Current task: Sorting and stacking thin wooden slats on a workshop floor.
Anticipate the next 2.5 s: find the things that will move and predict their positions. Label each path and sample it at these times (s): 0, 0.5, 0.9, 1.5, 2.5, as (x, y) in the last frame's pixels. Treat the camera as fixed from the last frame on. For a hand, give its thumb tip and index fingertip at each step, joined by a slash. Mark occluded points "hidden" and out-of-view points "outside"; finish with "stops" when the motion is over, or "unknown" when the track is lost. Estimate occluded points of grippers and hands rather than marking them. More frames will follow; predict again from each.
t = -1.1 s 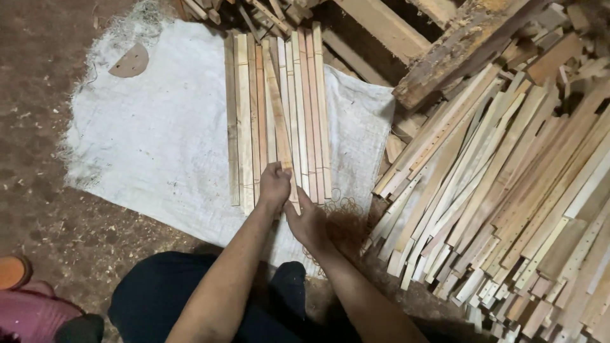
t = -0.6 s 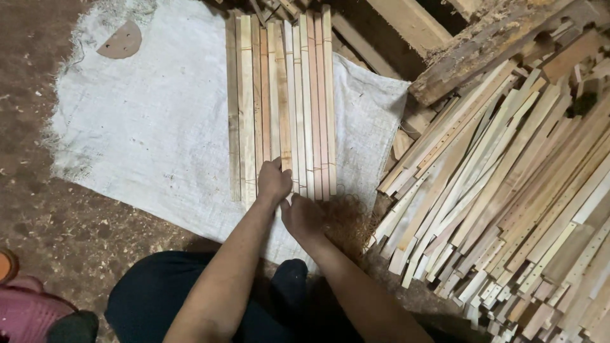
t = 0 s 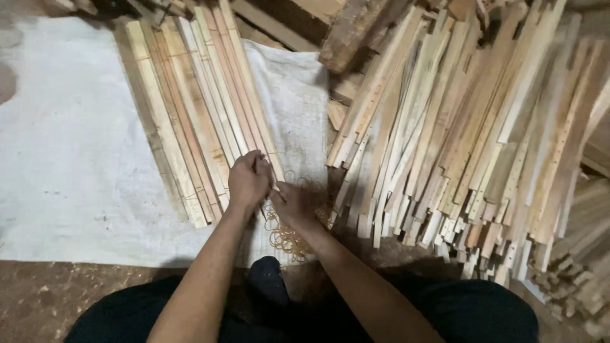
tan wooden slat with drilled holes: hidden (396, 151) (390, 151) (396, 145) (366, 137)
left hand: (264, 163)/(260, 154) (366, 191)/(364, 178) (379, 193)/(379, 185) (390, 183)/(376, 180) (364, 161)/(362, 164)
right hand: (269, 193)/(275, 188) (394, 192)/(399, 190) (374, 192)/(382, 196) (375, 192)/(366, 195) (348, 196)/(360, 191)

